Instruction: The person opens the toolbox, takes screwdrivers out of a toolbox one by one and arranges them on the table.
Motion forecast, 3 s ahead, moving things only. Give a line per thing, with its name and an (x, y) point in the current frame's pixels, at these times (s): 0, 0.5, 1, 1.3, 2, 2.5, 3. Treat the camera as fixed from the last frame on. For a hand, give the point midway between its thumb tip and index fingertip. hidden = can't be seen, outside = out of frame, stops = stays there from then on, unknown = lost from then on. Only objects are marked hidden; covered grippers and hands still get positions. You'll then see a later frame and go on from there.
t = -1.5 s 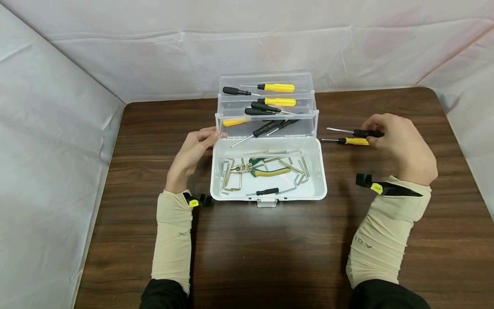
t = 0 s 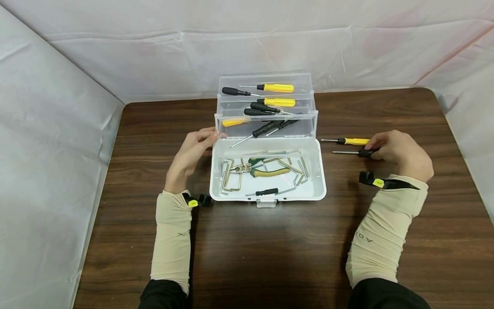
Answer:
right hand: (374, 154) (371, 139) (358, 114) (341, 109) (316, 100) (298, 96) (280, 100)

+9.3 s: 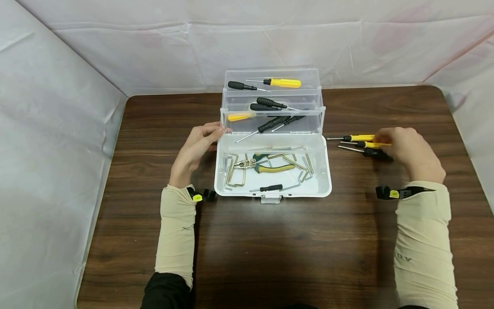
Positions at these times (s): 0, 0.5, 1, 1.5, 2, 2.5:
right hand: (380, 144) (378, 143) (372, 130) (353, 114) (341, 97) (322, 78)

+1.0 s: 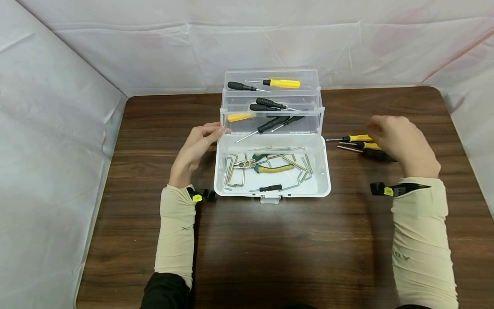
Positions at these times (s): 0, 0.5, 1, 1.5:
right hand: (370, 130) (352, 115) (340, 97) (321, 79)

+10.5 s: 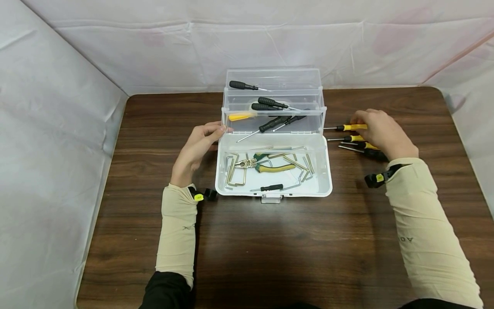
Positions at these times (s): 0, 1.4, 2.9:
right hand: (356, 126) (349, 105) (299, 89)

